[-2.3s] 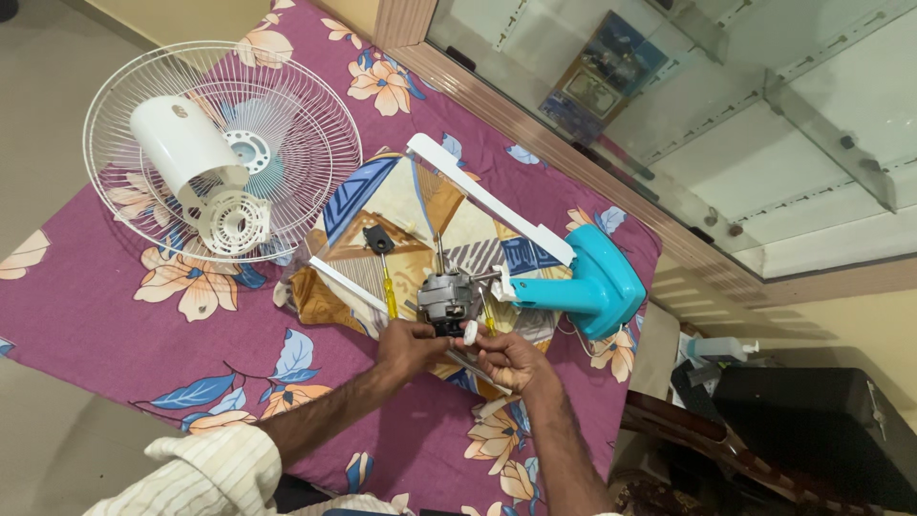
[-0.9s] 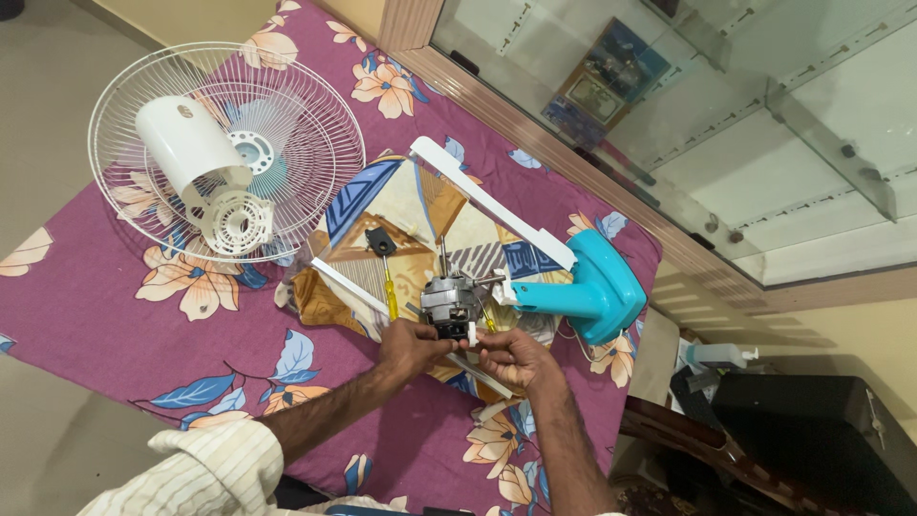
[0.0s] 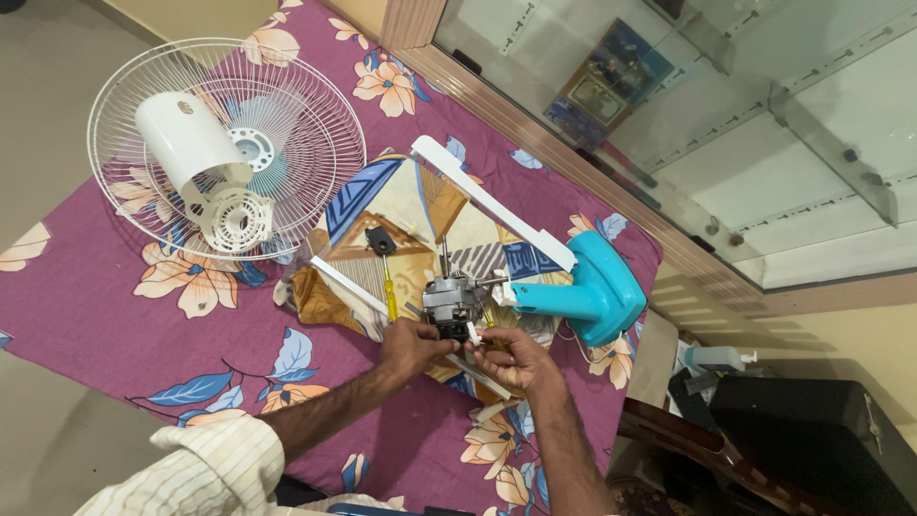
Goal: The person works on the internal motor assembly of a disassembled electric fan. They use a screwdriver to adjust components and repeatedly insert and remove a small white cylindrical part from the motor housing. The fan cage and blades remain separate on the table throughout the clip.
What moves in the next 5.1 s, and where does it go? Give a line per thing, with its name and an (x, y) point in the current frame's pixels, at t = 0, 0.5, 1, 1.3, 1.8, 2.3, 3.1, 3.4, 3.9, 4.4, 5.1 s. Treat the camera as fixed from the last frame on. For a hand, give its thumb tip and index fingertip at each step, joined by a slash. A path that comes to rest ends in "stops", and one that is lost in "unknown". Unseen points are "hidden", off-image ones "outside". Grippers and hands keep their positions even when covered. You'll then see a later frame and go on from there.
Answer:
small white cylindrical gear: (473, 334) (469, 332) (451, 334) (452, 330) (460, 329) stops
yellow-handled screwdriver: (491, 331) (491, 325) (483, 322) (480, 323) (482, 324) (484, 329) (488, 328) (495, 335) (510, 355) stops
right hand: (482, 332)/(477, 336) (481, 334)/(473, 336) (460, 334)/(459, 331) (458, 330)/(457, 322) (463, 330)/(461, 326) (464, 331)/(465, 327) (470, 324)/(473, 319) (487, 327)/(481, 322) (498, 348)/(496, 337) stops

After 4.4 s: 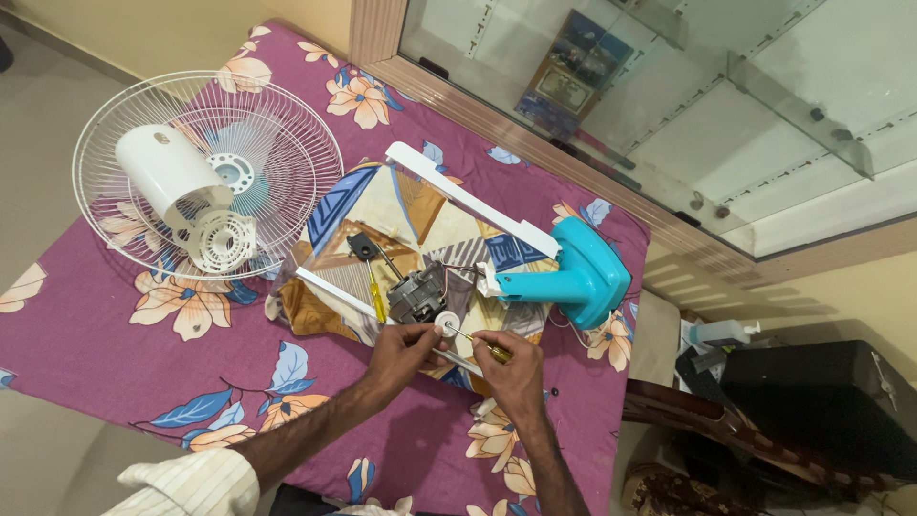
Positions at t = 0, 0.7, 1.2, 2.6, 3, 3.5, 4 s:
left hand: (435, 333)/(443, 332) (435, 334)/(441, 331) (440, 336)/(438, 332) (449, 340)/(446, 354) stops

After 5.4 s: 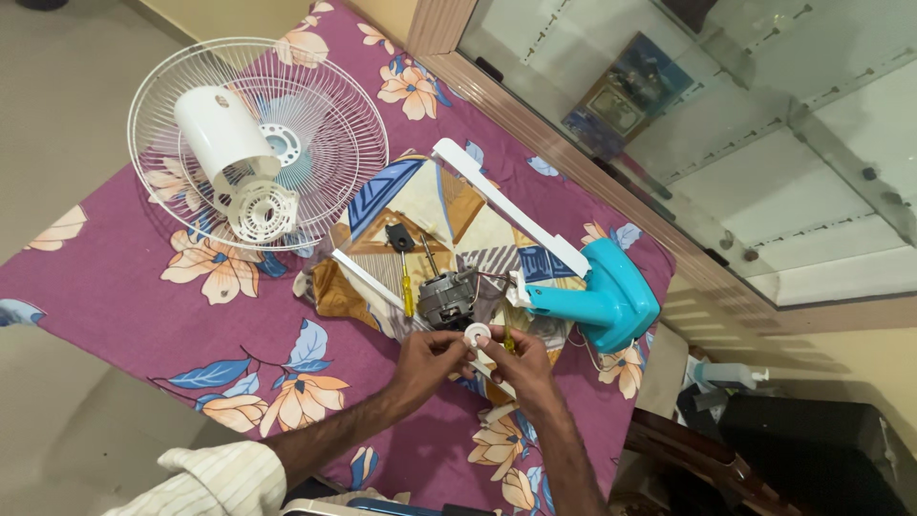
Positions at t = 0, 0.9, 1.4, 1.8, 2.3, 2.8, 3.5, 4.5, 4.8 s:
small white cylindrical gear: (477, 337) (476, 329) (489, 333) (503, 338) (492, 326) (471, 324) (464, 331) (455, 333) (453, 334)
yellow-handled screwdriver: (509, 340) (503, 326) hidden hidden hidden (500, 327) (495, 329) (490, 335) (492, 337)
left hand: (466, 342)/(474, 340) (426, 329)/(424, 319) (468, 344)/(487, 324) (476, 342)/(495, 325) (453, 315)/(457, 306) (442, 324)/(445, 278) (442, 323)/(446, 281) (435, 339)/(439, 339) (445, 332)/(446, 344)
right hand: (481, 341)/(478, 333) (481, 334)/(479, 331) (496, 338)/(480, 333) (507, 341)/(497, 341) (500, 332)/(496, 331) (477, 330)/(477, 322) (473, 335)/(467, 326) (460, 337)/(463, 330) (459, 336)/(466, 333)

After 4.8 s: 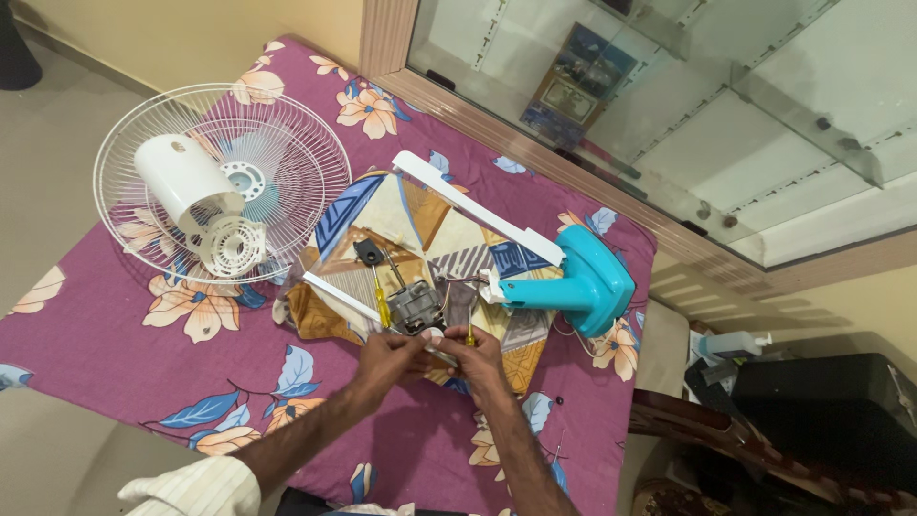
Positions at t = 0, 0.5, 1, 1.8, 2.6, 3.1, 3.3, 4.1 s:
small white cylindrical gear: (431, 338) (434, 336) (433, 336) (433, 336) (431, 334) (427, 333) (421, 335) (426, 318)
yellow-handled screwdriver: (470, 337) (477, 341) (459, 344) (457, 345) (454, 335) (446, 335) hidden hidden
gray metal fan motor: (415, 307) (415, 307) (415, 307) (415, 307) (413, 303) (418, 302) (431, 301) (418, 287)
left hand: (423, 338)/(427, 349) (426, 332)/(428, 342) (424, 333)/(425, 342) (424, 332)/(426, 343) (424, 330)/(425, 340) (422, 329)/(422, 338) (418, 333)/(416, 338) (398, 318)/(409, 326)
right hand: (437, 340)/(445, 335) (456, 340)/(456, 337) (459, 352)/(462, 341) (452, 345)/(452, 333) (446, 343)/(456, 325) (438, 339)/(456, 336) (430, 342)/(452, 347) (441, 329)/(454, 324)

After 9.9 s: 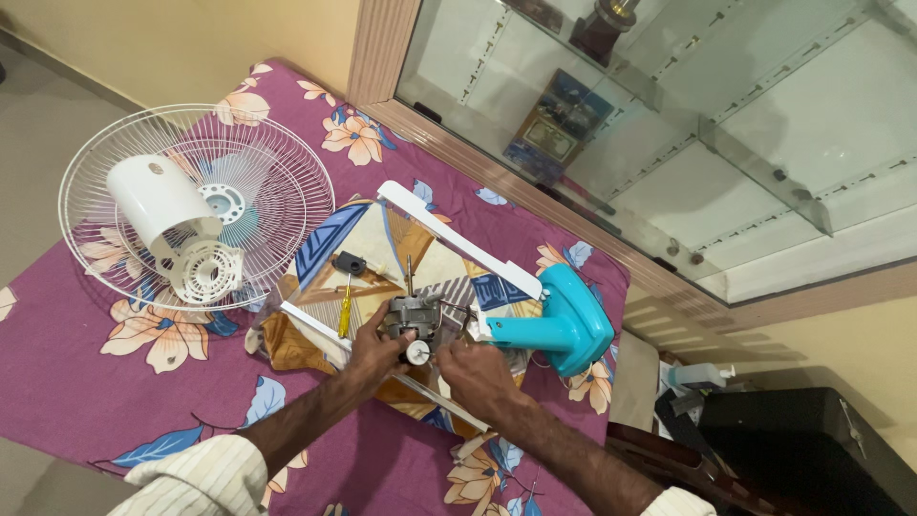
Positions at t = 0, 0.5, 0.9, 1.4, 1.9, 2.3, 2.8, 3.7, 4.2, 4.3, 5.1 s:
yellow-handled screwdriver: (450, 358) (452, 356) hidden hidden hidden hidden hidden hidden hidden hidden (436, 344)
right hand: (452, 361)/(451, 359) (444, 361)/(452, 355) (451, 364)/(446, 356) (445, 357)/(447, 339) (435, 355)/(452, 344) (439, 355)/(441, 345) (433, 363)/(440, 336) (448, 361)/(449, 347) (440, 359)/(438, 348) (438, 362)/(439, 351) (411, 366)/(440, 343)

